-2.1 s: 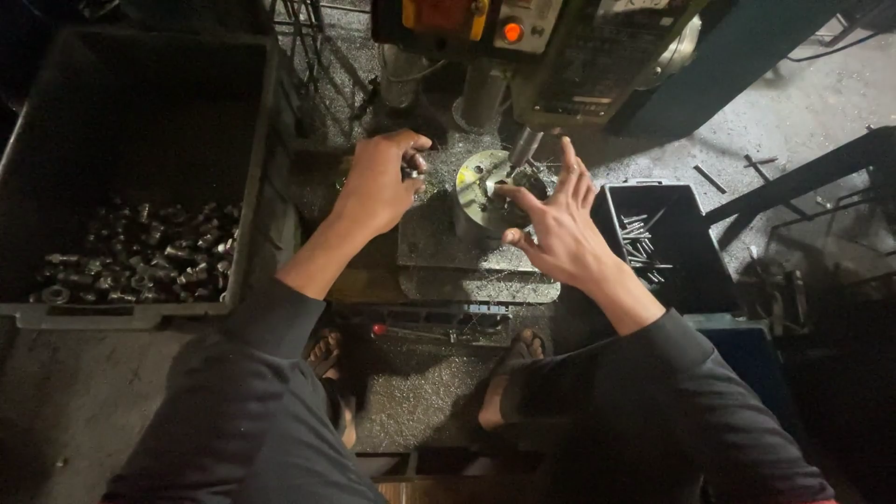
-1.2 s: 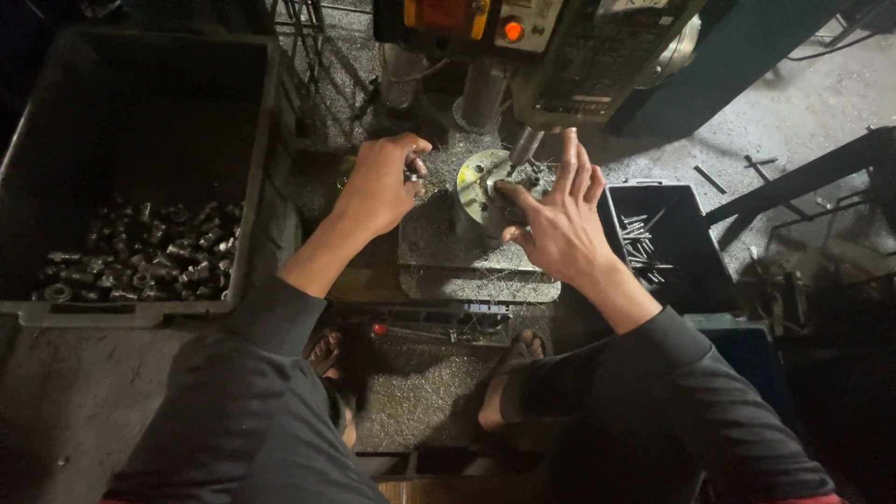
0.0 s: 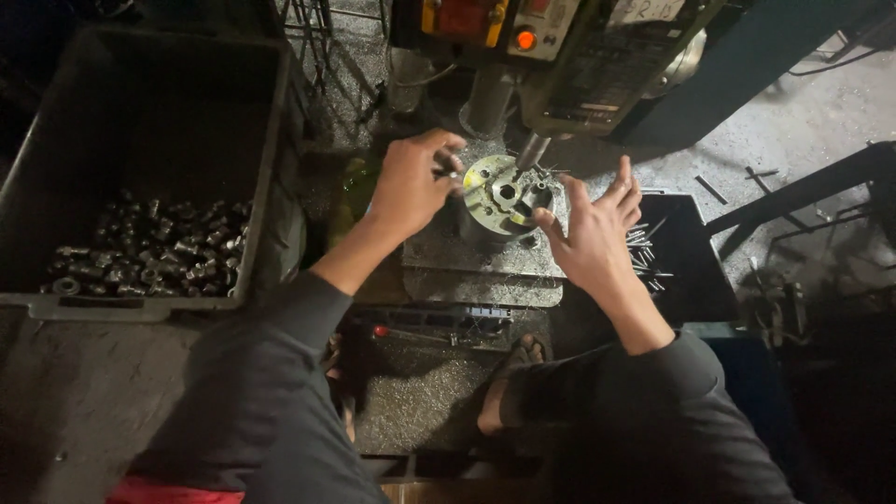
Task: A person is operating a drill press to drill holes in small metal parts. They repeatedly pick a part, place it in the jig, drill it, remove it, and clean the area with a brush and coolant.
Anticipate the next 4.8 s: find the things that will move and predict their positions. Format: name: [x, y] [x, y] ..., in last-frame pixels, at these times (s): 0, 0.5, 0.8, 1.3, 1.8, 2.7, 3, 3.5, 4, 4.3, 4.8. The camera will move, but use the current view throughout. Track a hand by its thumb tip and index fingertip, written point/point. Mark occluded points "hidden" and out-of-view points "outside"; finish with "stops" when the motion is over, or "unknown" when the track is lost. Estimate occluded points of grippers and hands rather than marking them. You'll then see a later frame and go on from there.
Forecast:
blue toothbrush: hidden [374, 199] [374, 199] [374, 199] [374, 199] hidden hidden [375, 182] [372, 176] [374, 155] [408, 188]
small metal fitting: [448, 169] [502, 174] [501, 179] [506, 182] [507, 185] [509, 184] [509, 184] [509, 184] [509, 184] [509, 184] hidden
left hand: [458, 189]/[467, 151] [520, 193]/[521, 148] [503, 185]/[514, 152] [495, 181]/[511, 154] [505, 188]/[509, 169] [437, 154]/[447, 126] [406, 199]/[361, 170] [378, 235]/[366, 190] [367, 231]/[359, 193] [365, 222]/[357, 171] [400, 244]/[399, 190]
right hand: [535, 213]/[561, 179] [552, 220]/[561, 195] [558, 222]/[559, 200] [556, 230]/[559, 211] [560, 227]/[561, 207] [513, 208]/[552, 169] [506, 209]/[551, 160] [558, 180]/[592, 150] [557, 179]/[589, 151] [573, 172]/[599, 149] outside

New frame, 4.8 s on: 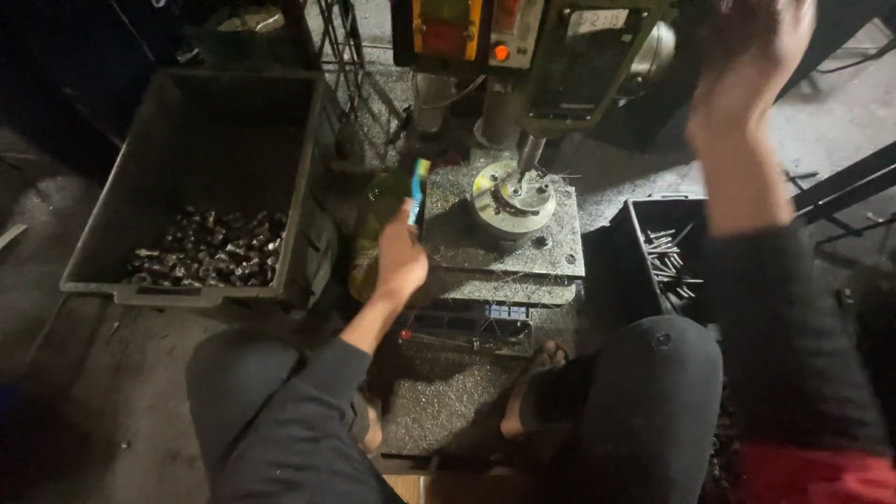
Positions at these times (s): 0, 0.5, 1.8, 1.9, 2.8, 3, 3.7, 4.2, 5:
blue toothbrush: [416, 196] [502, 206] [395, 192] [394, 191] [388, 212] stops
steel drill press feed handle: hidden hidden [657, 154] [657, 147] [613, 145] stops
left hand: [411, 247]/[410, 199] [496, 243]/[499, 208] [390, 229]/[387, 211] [392, 227]/[390, 211] [211, 169]/[191, 161] [215, 225]/[209, 228] [221, 217]/[200, 211] [240, 181]/[241, 189] [279, 134]/[277, 90]
right hand: outside outside [641, 258]/[651, 248] [648, 268]/[653, 249] [617, 242]/[616, 252] [584, 268]/[590, 274] [574, 266]/[582, 271] [570, 286]/[573, 282] [563, 298]/[564, 286]

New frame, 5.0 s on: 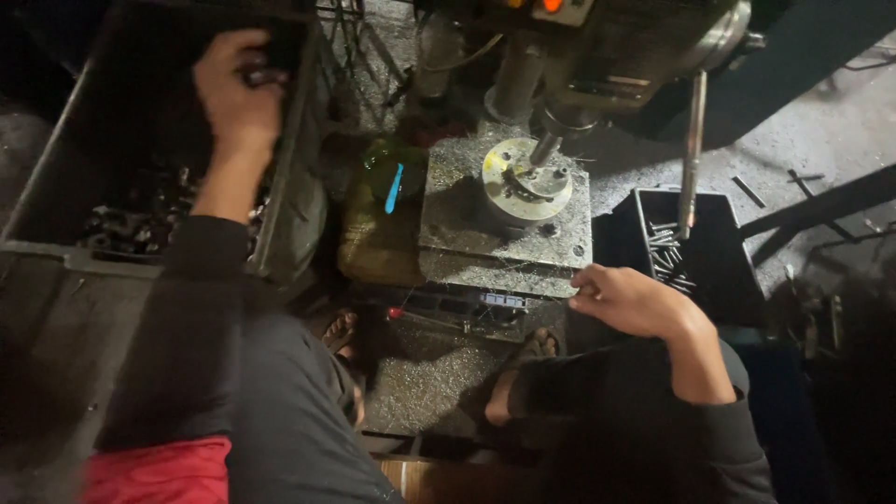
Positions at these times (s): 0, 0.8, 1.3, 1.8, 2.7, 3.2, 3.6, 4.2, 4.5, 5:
small metal fitting: hidden [533, 182] [533, 182] [533, 182] [533, 182] [521, 172] [521, 177] [581, 245] [827, 376] hidden
small metal fitting: [259, 77] hidden hidden hidden hidden hidden hidden [448, 138] [421, 137] [437, 148]
left hand: [268, 90]/[268, 38] [460, 224]/[476, 189] [483, 205]/[535, 191] [450, 195]/[468, 155] [492, 189]/[514, 124] [518, 193]/[518, 168] [520, 178]/[519, 167] [463, 143]/[480, 125] [418, 159]/[454, 128] [447, 160]/[463, 125]
right hand: [573, 301]/[573, 287] [575, 276]/[574, 256] [548, 235]/[551, 172] [543, 223]/[543, 181] [567, 242]/[555, 240] [550, 251]/[555, 242] [564, 246]/[559, 238] [585, 222]/[593, 233] [814, 363]/[823, 363] [550, 249]/[545, 197]

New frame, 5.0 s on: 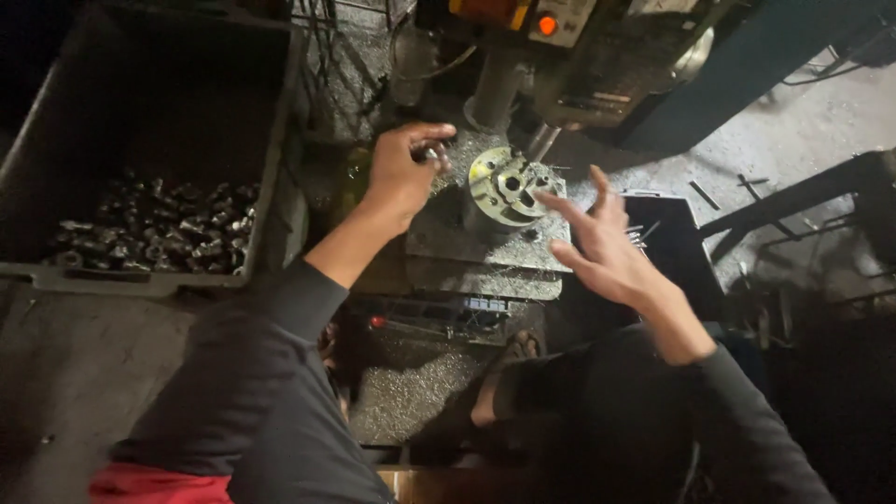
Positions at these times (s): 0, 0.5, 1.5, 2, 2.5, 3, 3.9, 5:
blue toothbrush: [382, 197] [382, 197] [382, 197] [382, 197] [382, 197] [382, 197] hidden [362, 178]
round jig clamp with curved lever: [512, 188] [512, 188] [512, 188] [512, 188] [512, 188] [535, 197] [521, 198] [538, 201]
small metal fitting: [428, 151] [440, 159] [501, 175] [505, 181] stops
left hand: [437, 163]/[453, 129] [463, 167]/[459, 139] [507, 188]/[508, 152] [497, 181]/[508, 150] [494, 187]/[508, 155] [487, 185]/[500, 179] [403, 201]/[367, 167] [362, 217]/[348, 185]
right hand: [542, 247]/[534, 198] [569, 179]/[605, 142] [547, 185]/[573, 159] [555, 198]/[561, 173] [544, 213]/[550, 182] [539, 216]/[552, 175] [510, 209]/[554, 163] [539, 177]/[572, 153]

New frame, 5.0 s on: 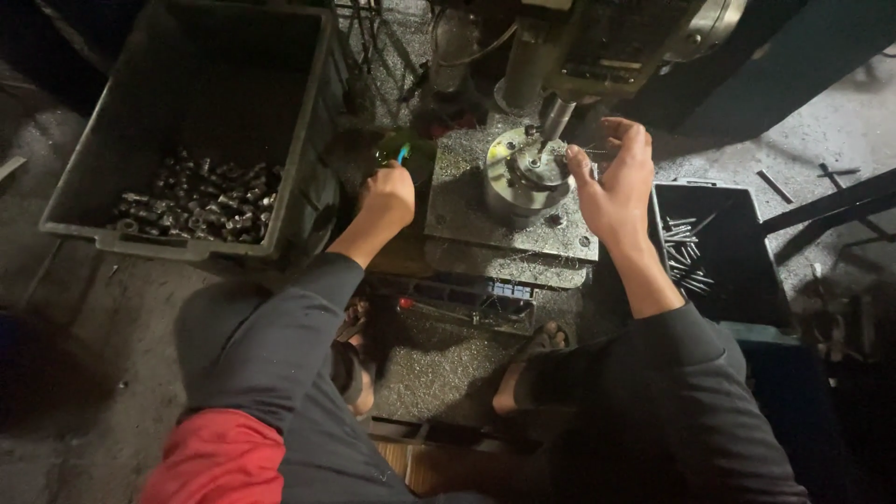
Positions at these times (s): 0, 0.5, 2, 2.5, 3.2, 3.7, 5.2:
blue toothbrush: [402, 155] [403, 129] [531, 182] [525, 176] [422, 143] [415, 157] hidden
steel drill press feed handle: hidden hidden hidden [812, 91] [755, 119] [679, 127] [679, 127]
left hand: [402, 194]/[390, 164] [388, 190]/[383, 147] [514, 217]/[523, 183] [513, 222]/[522, 170] [408, 188]/[399, 134] [403, 207]/[394, 147] [455, 139]/[449, 122]
right hand: [572, 150]/[609, 124] [579, 146]/[612, 120] outside [803, 201]/[861, 172] [785, 238]/[746, 209] [833, 225]/[824, 210] [580, 231]/[579, 198]

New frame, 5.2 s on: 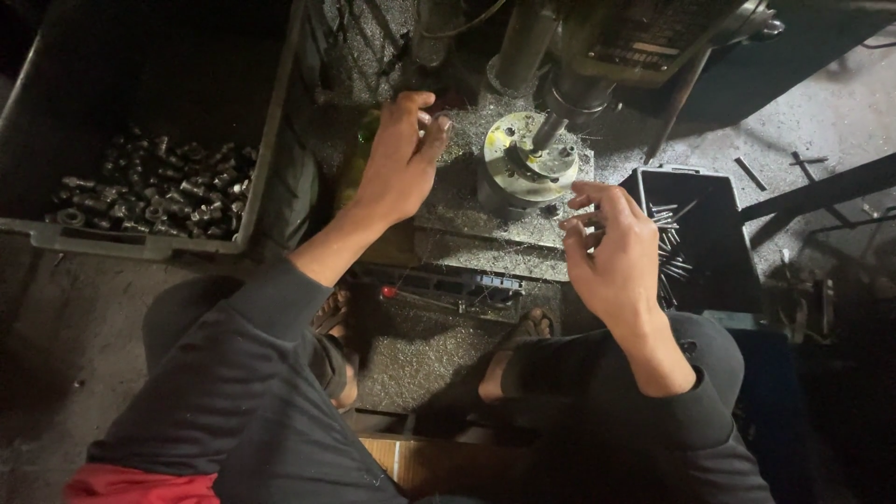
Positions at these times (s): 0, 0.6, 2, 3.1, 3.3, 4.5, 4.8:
left hand: [443, 121]/[435, 100] [449, 155]/[426, 114] [444, 173]/[419, 133] [469, 141]/[440, 143] [460, 123]/[430, 129] [456, 136]/[434, 111] [464, 149]/[490, 123]
right hand: [576, 224]/[576, 190] [558, 255]/[545, 216] [556, 259]/[538, 242] [485, 252]/[501, 182] [477, 250]/[489, 189] [461, 232]/[447, 218] [509, 240]/[530, 236]

